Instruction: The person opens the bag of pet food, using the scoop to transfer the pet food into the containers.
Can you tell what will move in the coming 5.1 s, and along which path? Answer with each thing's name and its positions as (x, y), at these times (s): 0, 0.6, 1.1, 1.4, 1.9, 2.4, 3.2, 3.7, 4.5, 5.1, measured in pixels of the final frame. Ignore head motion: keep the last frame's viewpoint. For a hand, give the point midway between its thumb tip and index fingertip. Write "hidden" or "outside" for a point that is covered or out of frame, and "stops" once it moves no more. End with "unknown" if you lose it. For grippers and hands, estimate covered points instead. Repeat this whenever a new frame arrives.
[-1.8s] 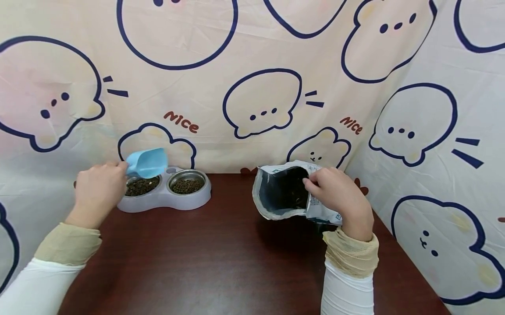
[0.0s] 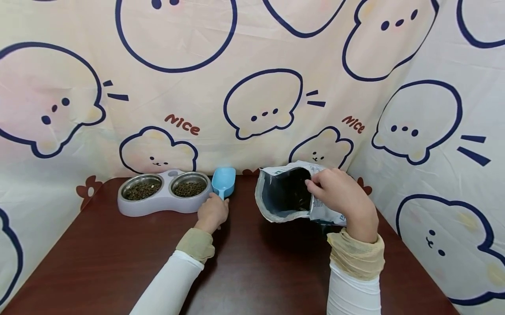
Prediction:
teal and white pet food bag: (299, 196) (300, 196) (301, 196) (302, 196) (309, 198) (302, 184) (299, 173) (300, 173) (297, 176) (295, 177)
left hand: (217, 202) (220, 203) (237, 176) (263, 174) (266, 173) (259, 149) (264, 129) (260, 130) (275, 130) (278, 132)
right hand: (308, 191) (310, 191) (310, 191) (309, 191) (314, 190) (325, 153) (329, 143) (334, 146) (299, 137) (279, 135)

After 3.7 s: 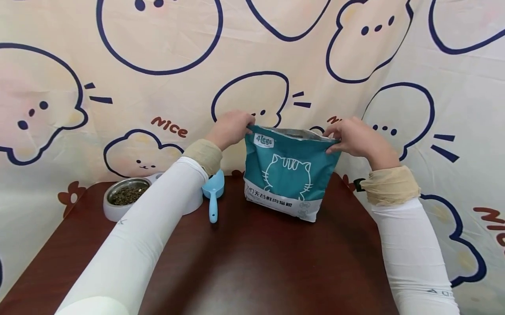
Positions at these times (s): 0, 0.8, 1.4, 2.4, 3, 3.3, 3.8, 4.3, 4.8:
teal and white pet food bag: (288, 173) (285, 176) (284, 177) (285, 174) (276, 165) (276, 165) (277, 165) (278, 166) (274, 159)
left hand: (249, 132) (263, 132) (266, 133) (272, 131) (270, 125) (271, 127) (271, 129) (270, 129) (264, 125)
right hand: (320, 146) (287, 138) (267, 137) (286, 136) (274, 128) (281, 131) (287, 134) (292, 134) (290, 125)

